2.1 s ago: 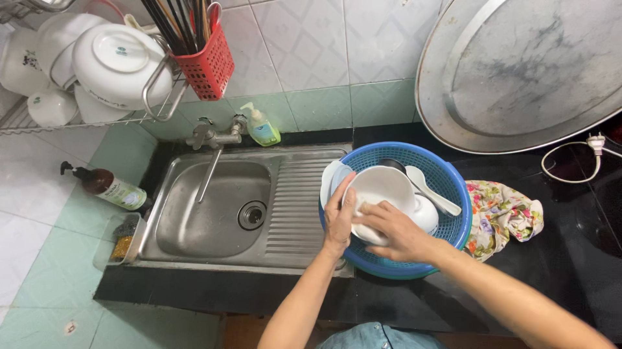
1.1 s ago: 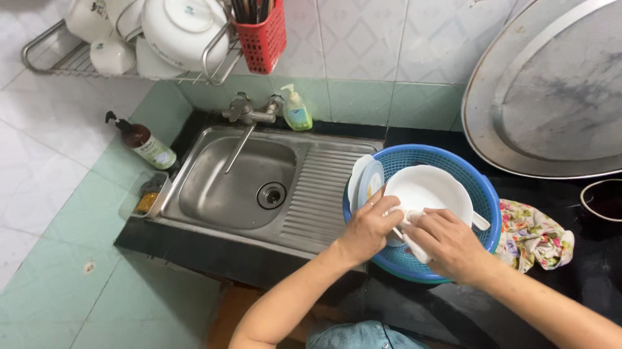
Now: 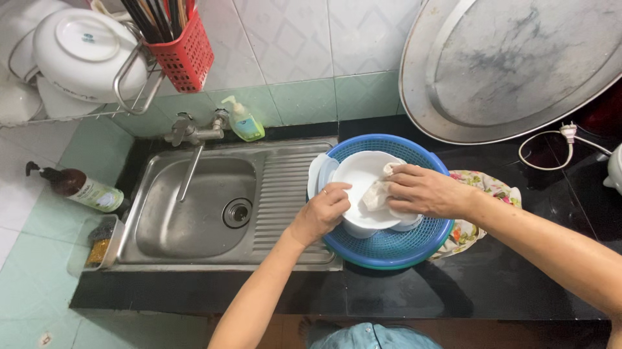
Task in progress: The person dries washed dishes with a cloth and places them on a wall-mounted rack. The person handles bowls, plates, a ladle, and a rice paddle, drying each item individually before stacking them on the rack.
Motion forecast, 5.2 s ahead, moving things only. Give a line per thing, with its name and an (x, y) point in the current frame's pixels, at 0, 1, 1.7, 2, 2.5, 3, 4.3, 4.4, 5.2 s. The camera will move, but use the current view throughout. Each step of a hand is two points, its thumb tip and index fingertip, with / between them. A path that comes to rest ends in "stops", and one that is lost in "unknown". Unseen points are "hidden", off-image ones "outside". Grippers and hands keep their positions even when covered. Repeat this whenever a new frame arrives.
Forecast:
white bowl with pink flowers: (368, 189) (375, 187) (373, 181) (376, 196) (386, 200) (368, 172) (362, 186) (359, 185) (327, 185)
white drying cloth: (380, 191) (381, 214) (415, 155) (384, 177) (382, 157) (404, 179) (392, 165) (391, 178) (383, 221)
left hand: (344, 209)/(344, 207) (369, 221)/(367, 220) (364, 204)/(369, 194) (373, 206)/(383, 203) (369, 214)/(380, 206) (354, 185)/(362, 169) (356, 203)/(365, 190) (355, 203)/(363, 189) (300, 187)/(312, 175)
right hand: (406, 204)/(393, 202) (396, 223)/(378, 212) (408, 170)/(419, 150) (385, 201)/(382, 162) (387, 152)/(371, 158) (400, 192)/(400, 174) (389, 182)/(390, 159) (388, 193)/(386, 172) (380, 252)/(376, 216)

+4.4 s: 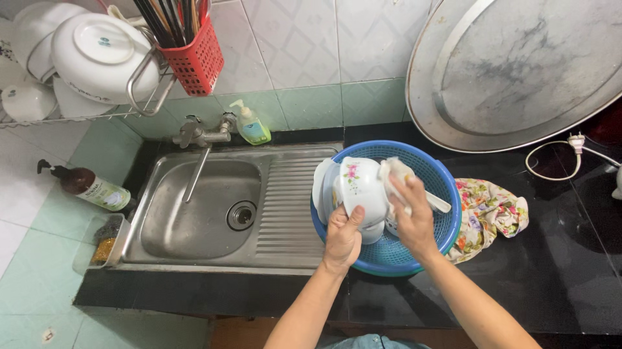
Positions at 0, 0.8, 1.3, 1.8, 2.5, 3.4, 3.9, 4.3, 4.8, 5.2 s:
white bowl with pink flowers: (363, 191) (331, 189) (340, 186) (274, 170) (42, 154) outside outside outside outside outside
white drying cloth: (396, 184) (386, 227) (379, 239) stops
left hand: (359, 208)/(367, 195) (305, 191)/(317, 180) (308, 186)/(322, 173) (241, 188)/(247, 164) (74, 195)/(48, 178) outside (19, 142)/outside (30, 144)/outside (40, 134)/outside (43, 137)/outside
right hand: (392, 200)/(391, 179) (383, 258)/(379, 222) (361, 220)/(356, 178) (310, 203)/(292, 167) (93, 166)/(55, 164) outside outside (11, 103)/outside (8, 99)/outside (24, 83)/outside

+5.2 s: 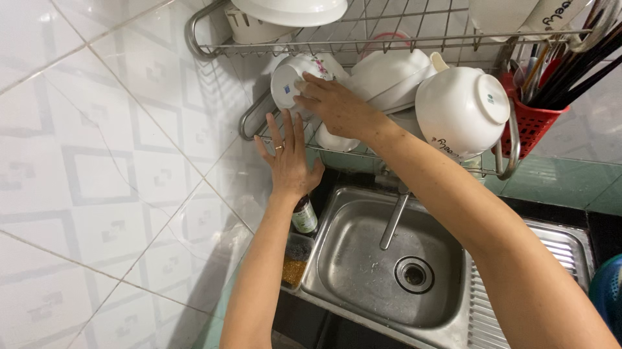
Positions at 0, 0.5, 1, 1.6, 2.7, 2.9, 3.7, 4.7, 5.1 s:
left hand: (318, 163)/(295, 115) (318, 178)/(312, 120) (394, 193)/(388, 151) (600, 310)/outside outside outside outside outside outside
right hand: (323, 109)/(296, 97) (346, 119)/(334, 100) (448, 196)/(433, 170) outside outside outside outside outside outside

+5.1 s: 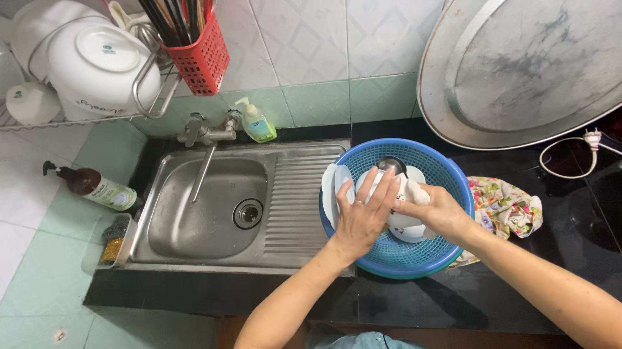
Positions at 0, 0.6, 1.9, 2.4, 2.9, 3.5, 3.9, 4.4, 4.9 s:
white drying cloth: (412, 196) (399, 221) (448, 186) (403, 165) (415, 168) (374, 182) (380, 196) (395, 173) (398, 188)
small white cup: (382, 197) (388, 215) (414, 227) (383, 201) (397, 187) (387, 211) (408, 220) (371, 191) (374, 208)
left hand: (388, 209)/(400, 181) (397, 241)/(389, 201) (392, 249)/(394, 232) (396, 221)/(399, 208) (389, 205)/(395, 190) (378, 198)/(393, 198) (401, 232)/(405, 229) (365, 204)/(377, 192) (346, 198)/(364, 195)
right hand: (398, 204)/(398, 199) (416, 237)/(406, 232) (450, 204)/(437, 183) (381, 209)/(372, 185) (435, 162)/(409, 152) (381, 186)/(373, 172) (385, 193)/(375, 189) (391, 201)/(398, 176) (419, 199)/(405, 193)

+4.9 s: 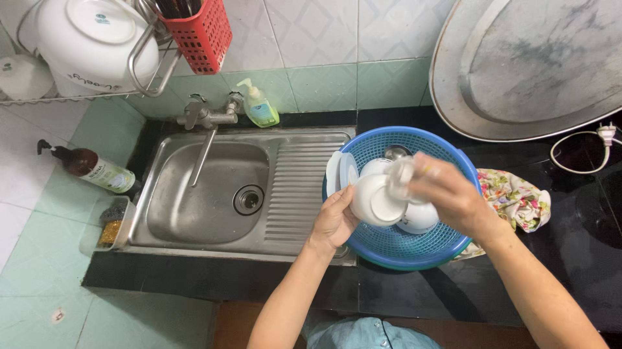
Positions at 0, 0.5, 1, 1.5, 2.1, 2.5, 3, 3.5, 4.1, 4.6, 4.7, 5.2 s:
white drying cloth: (404, 178) (374, 213) (417, 180) (407, 208) (393, 188) (396, 213) (417, 147) (407, 171) (405, 226) (375, 229) stops
small white cup: (379, 199) (369, 211) (387, 205) (383, 196) (406, 201) (414, 215) (392, 160) (391, 179) (369, 182) (337, 188) (322, 188) (214, 198)
left hand: (348, 188)/(367, 186) (369, 219)/(376, 202) (356, 217)/(369, 223) (379, 216)/(380, 223) (394, 211)/(383, 178) (395, 223)/(398, 204) (406, 185)/(376, 150) (400, 199)/(379, 162) (356, 191)/(349, 175) (314, 201)/(314, 178) (297, 202)/(300, 177) (176, 212)/(197, 181)
right hand: (425, 191)/(411, 184) (385, 235)/(371, 193) (435, 196)/(409, 194) (390, 199)/(379, 166) (395, 190)/(388, 175) (398, 205)/(391, 197) (399, 151)/(424, 136) (402, 181)/(406, 144) (390, 227)/(400, 183) (361, 190)/(348, 183) (350, 185)/(330, 191) (238, 196)/(235, 185)

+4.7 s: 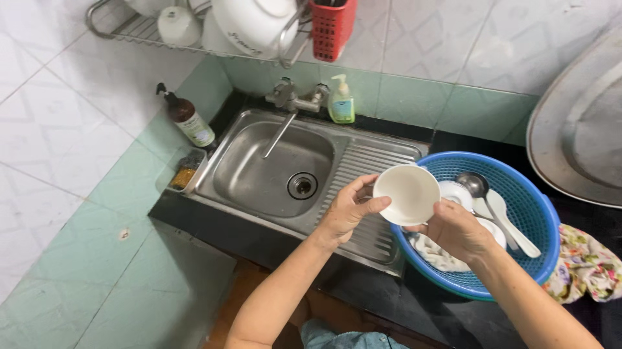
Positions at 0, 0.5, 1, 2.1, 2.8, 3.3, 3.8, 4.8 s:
small white cup: (406, 195) (318, 178) (224, 125) outside outside outside outside outside
left hand: (385, 201)/(385, 179) (278, 180)/(294, 157) (162, 118)/(188, 94) (68, 19)/outside (130, 7)/outside outside outside (370, 171)/(368, 128)
right hand: (438, 200)/(409, 199) (337, 181)/(323, 169) (206, 121)/(219, 108) outside outside outside outside (393, 190)/(385, 141)

